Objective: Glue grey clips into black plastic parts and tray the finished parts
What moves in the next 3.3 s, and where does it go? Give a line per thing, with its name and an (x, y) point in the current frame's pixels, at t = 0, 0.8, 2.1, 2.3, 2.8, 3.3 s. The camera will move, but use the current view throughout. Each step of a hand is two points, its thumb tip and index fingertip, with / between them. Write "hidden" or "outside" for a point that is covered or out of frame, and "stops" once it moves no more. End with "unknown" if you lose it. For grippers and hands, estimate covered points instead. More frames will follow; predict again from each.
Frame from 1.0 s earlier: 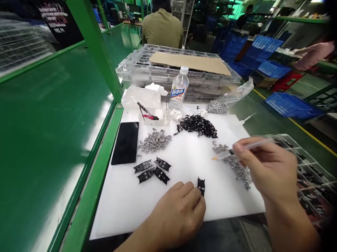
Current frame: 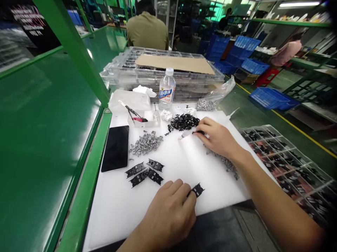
black plastic housing: (197, 190) (195, 186) (196, 189) (195, 189) (199, 193) (205, 201)
small black clip: (202, 132) (214, 184) (201, 188) (199, 188) hidden hidden
left hand: (190, 204)/(193, 206) (191, 194)/(192, 180) (192, 195)/(195, 189) (192, 196)/(194, 190) (197, 202)/(198, 188) (198, 207)/(206, 200)
right hand: (198, 135)/(196, 136) (218, 189)/(213, 179) (204, 192)/(197, 186) (203, 192)/(195, 186) (207, 194)/(200, 187) (210, 205)/(203, 198)

